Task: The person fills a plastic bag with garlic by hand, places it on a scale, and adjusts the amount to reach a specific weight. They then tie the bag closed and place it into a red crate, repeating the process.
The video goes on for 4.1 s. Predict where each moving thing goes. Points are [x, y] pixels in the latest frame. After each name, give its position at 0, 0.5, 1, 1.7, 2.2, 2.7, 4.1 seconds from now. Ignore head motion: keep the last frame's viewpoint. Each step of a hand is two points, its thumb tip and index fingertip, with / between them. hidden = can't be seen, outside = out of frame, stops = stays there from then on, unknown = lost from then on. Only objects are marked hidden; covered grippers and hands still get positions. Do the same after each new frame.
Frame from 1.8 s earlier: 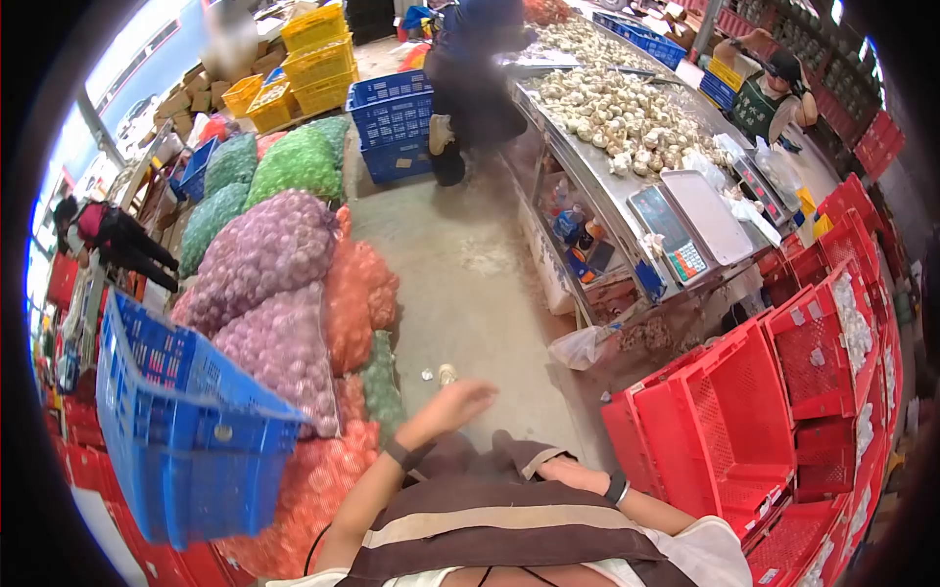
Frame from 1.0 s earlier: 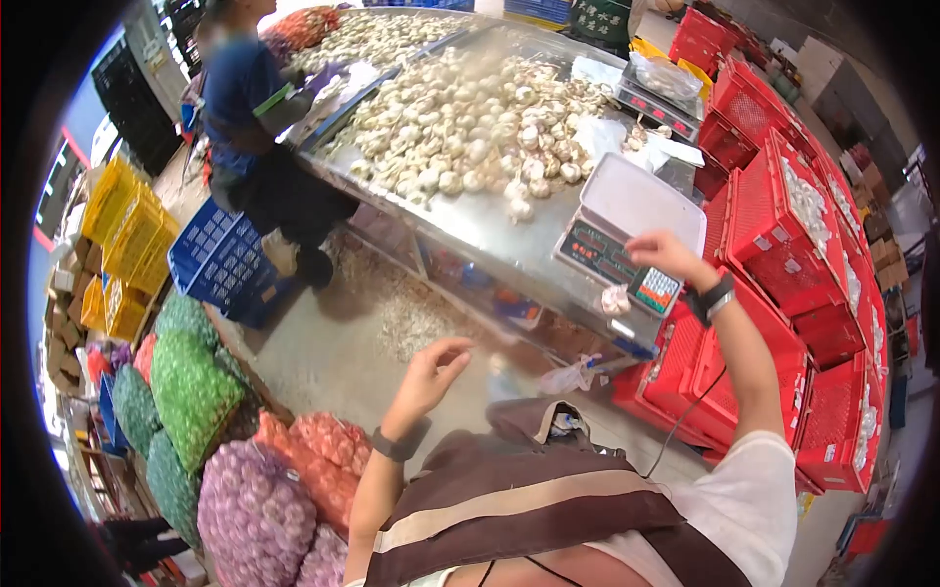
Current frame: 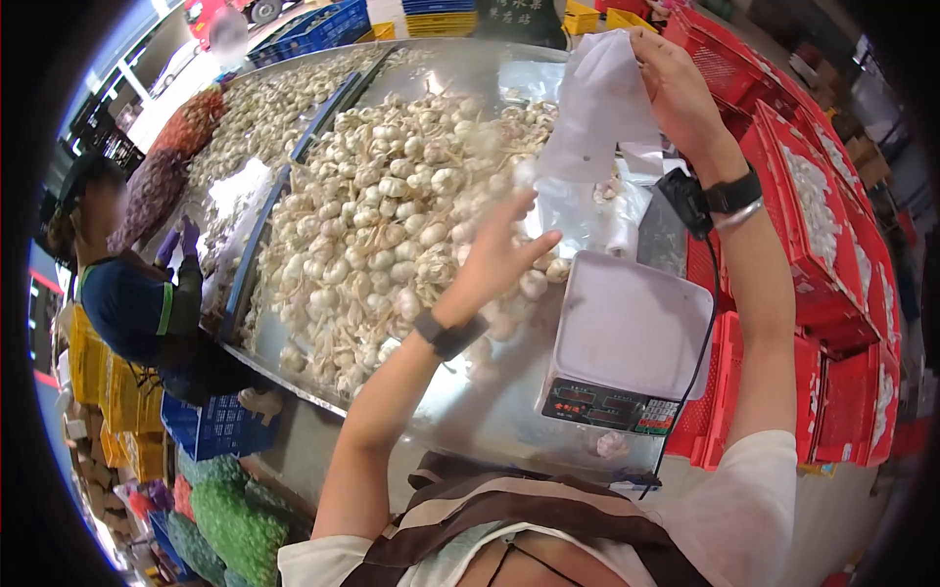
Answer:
clear plastic bag: [599, 106] [502, 288] [444, 416] [457, 430] [414, 446] [425, 434] [438, 310]
handful of garlic bulbs: hidden hidden hidden hidden hidden [428, 338] [455, 293]
left hand: [546, 232]/[538, 207] [455, 261]/[491, 257] [445, 345]/[448, 347] [454, 388]/[445, 393] [426, 433]/[420, 378] [375, 386]/[396, 375] [401, 287]/[410, 287]
right hand: [634, 41]/[616, 44] [619, 355]/[615, 348] [520, 406]/[521, 383] [472, 397]/[464, 399] [486, 403]/[493, 412] [527, 397]/[515, 388] [504, 260]/[487, 258]

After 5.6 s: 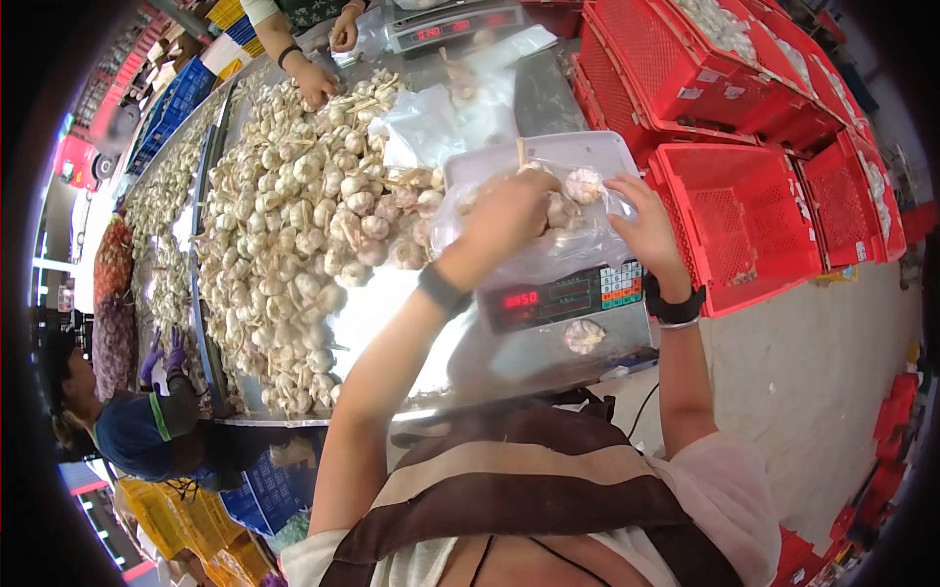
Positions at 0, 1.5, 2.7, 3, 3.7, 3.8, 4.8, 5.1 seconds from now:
garlic bulb: [532, 179] outside hidden hidden hidden hidden hidden hidden
pinkish garlic bulb: [583, 336] [583, 336] [583, 336] [573, 337] [525, 360] [498, 358] [386, 327] [423, 328]
white garlic bulb: hidden hidden hidden [391, 241] [334, 281] [329, 289] [327, 306] [373, 291]
garlic bulb: hidden hidden [267, 375] [387, 261] [362, 316] [357, 324] [332, 356] [349, 349]
left hand: [547, 204]/[544, 184] [225, 575]/outside [196, 352]/[133, 326] [422, 250]/[403, 222] [325, 280]/[352, 258] [318, 289]/[343, 263] [280, 341]/[292, 311] [301, 340]/[330, 304]
right hand: [614, 215]/[611, 189] [402, 407]/[390, 397] [593, 358]/[587, 337] [576, 361]/[567, 335] [525, 373]/[510, 353] [490, 372]/[481, 355] [360, 283]/[338, 302] [424, 265]/[379, 287]

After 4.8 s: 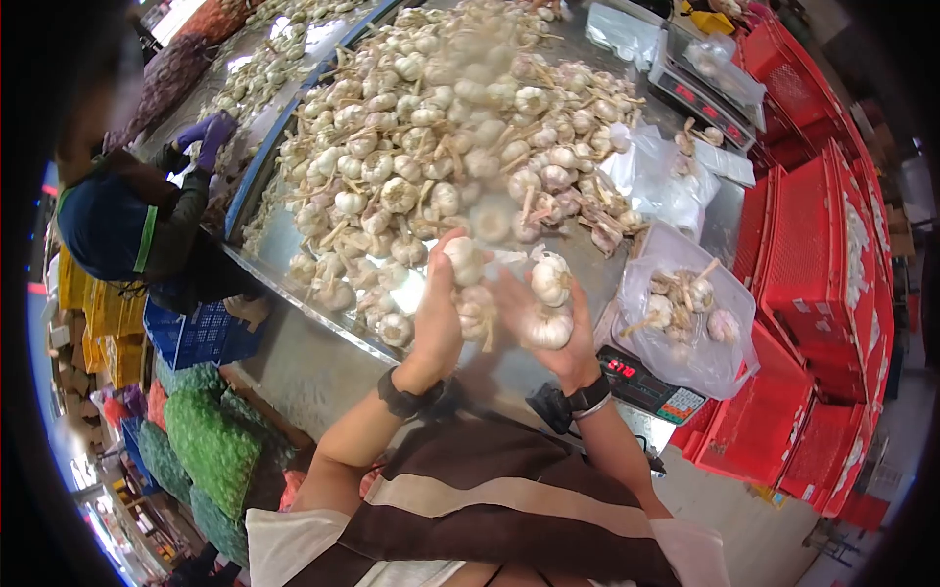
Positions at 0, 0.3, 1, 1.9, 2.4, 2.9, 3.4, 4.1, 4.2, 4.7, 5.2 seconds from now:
clear plastic bag: [684, 314] [684, 314] [684, 314] [684, 314] [684, 314] [684, 314] [684, 314] [684, 314] [684, 314] [778, 364] [721, 353]
handful of garlic bulbs: [681, 304] [681, 304] [681, 304] [681, 304] [681, 304] [681, 304] [681, 304] [681, 304] [681, 304] [747, 361] [719, 347]
pinkish garlic bulb: [548, 326] [564, 346] [566, 384] [725, 336] hidden hidden hidden hidden hidden hidden hidden
white garlic bulb: [551, 279] [592, 299] [556, 345] [725, 334] [740, 347] [740, 347] [740, 347] [740, 347] [740, 347] hidden hidden
garlic bulb: [474, 311] [518, 327] hidden hidden hidden hidden hidden hidden hidden hidden hidden
left hand: [438, 254]/[467, 232] [502, 291]/[536, 271] [182, 356]/[169, 355] [665, 298]/[663, 246] [657, 288]/[638, 244] [707, 337]/[725, 309] [694, 332]/[704, 325] [647, 284]/[622, 243] [666, 292]/[649, 262] [810, 371]/[821, 332] [761, 327]/[763, 325]
right hand: [570, 275]/[528, 269] [617, 302]/[570, 287] [598, 325]/[548, 328] [705, 353]/[725, 320] [760, 363]/[768, 360] [744, 353]/[763, 342] [744, 383]/[751, 376] [752, 365]/[762, 363] [742, 352]/[751, 349] [841, 381]/[845, 373] [789, 369]/[788, 361]

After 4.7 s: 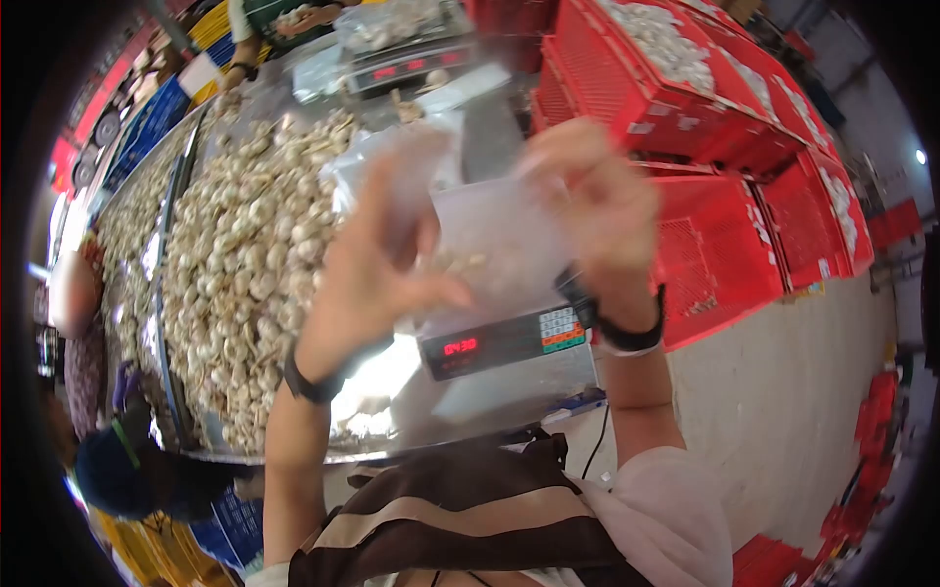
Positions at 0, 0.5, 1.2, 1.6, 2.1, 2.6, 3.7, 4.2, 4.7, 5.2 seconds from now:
clear plastic bag: [492, 249] [441, 290] [471, 260] [462, 283] [466, 280] [531, 285] hidden [648, 239] stops
clear plastic bag: hidden hidden hidden hidden hidden hidden [400, 135] [263, 91] [189, 249] [263, 409]
handful of garlic bulbs: [477, 271] [477, 273] [476, 274] [470, 288] [475, 287] [537, 304] hidden hidden hidden hidden
left hand: [439, 249]/[433, 189] [440, 237]/[441, 232] [408, 280]/[400, 284] [461, 253]/[453, 249] [434, 304]/[437, 295] [546, 261]/[558, 232] [361, 112]/[362, 109] [221, 114]/[223, 112] [183, 281]/[167, 263] [239, 447]/[243, 438]
right hand: [545, 192]/[542, 175] [477, 253]/[468, 245] [536, 187]/[525, 188] [471, 250]/[460, 235] [475, 228]/[488, 238] [590, 255]/[587, 240] [564, 148]/[558, 141] [403, 125]/[407, 108] [311, 189]/[300, 194] [289, 410]/[296, 416]

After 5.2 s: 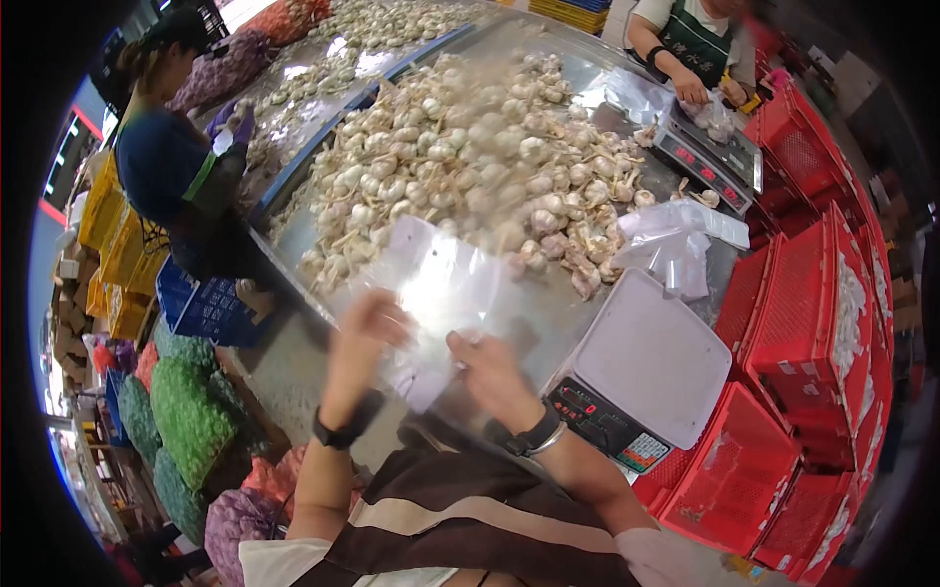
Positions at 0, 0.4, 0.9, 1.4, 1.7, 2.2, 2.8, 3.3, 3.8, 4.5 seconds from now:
clear plastic bag: [433, 308] [416, 360] [468, 387] [477, 362] [492, 285] [499, 262] [493, 248] [654, 318] [675, 355] [660, 360]
handful of garlic bulbs: hidden hidden hidden hidden [488, 236] [499, 225] [482, 237] [636, 302] [680, 340] [658, 355]
left hand: [375, 312]/[381, 306] [313, 324]/[304, 300] [377, 350]/[408, 338] [437, 321]/[453, 321] [440, 234]/[452, 232] [453, 191]/[474, 206] [453, 210]/[450, 169] [597, 265]/[621, 201] [664, 328]/[686, 312] [555, 284]/[562, 261]
right hand: [455, 332]/[450, 340] [515, 335]/[521, 345] [542, 364]/[529, 364] [504, 361]/[496, 349] [543, 251]/[532, 244] [561, 214]/[544, 213] [567, 226]/[564, 212] [767, 318]/[768, 296] [671, 376]/[693, 344] [723, 436]/[739, 424]

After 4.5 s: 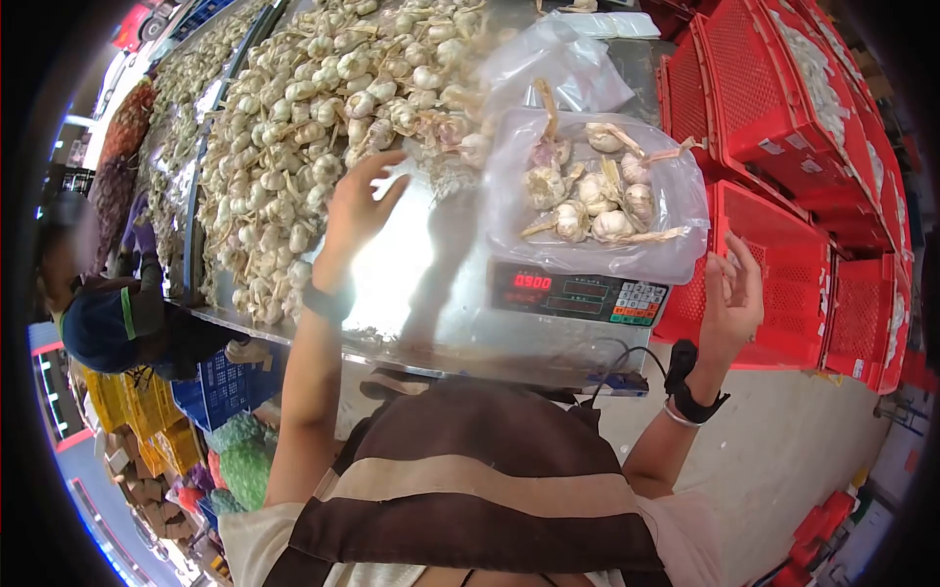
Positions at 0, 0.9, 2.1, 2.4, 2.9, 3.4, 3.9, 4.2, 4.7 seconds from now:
clear plastic bag: [595, 195] [595, 195] [595, 195] [630, 171] [634, 197] [652, 210] [625, 167] [599, 195] [608, 206]
handful of garlic bulbs: [590, 191] [590, 191] [590, 191] [628, 176] [633, 194] [646, 208] [613, 179] [614, 190] [615, 209]
garlic bulb with stem: hidden [450, 196] [600, 162] hidden hidden hidden hidden hidden hidden
left hand: [406, 183]/[401, 156] [427, 207]/[455, 171] [512, 165]/[487, 148] [525, 64]/[538, 60] [453, 226]/[459, 191] [439, 198]/[455, 180] [535, 96]/[567, 50] [612, 118]/[615, 108] [603, 121]/[663, 134]
right hand: [713, 262]/[729, 238] [693, 260]/[695, 245] [702, 231]/[719, 223] [790, 184]/[788, 178] [796, 236]/[796, 233] [788, 250]/[790, 242] [766, 185]/[770, 182] [685, 170]/[683, 170] [670, 132]/[646, 149]

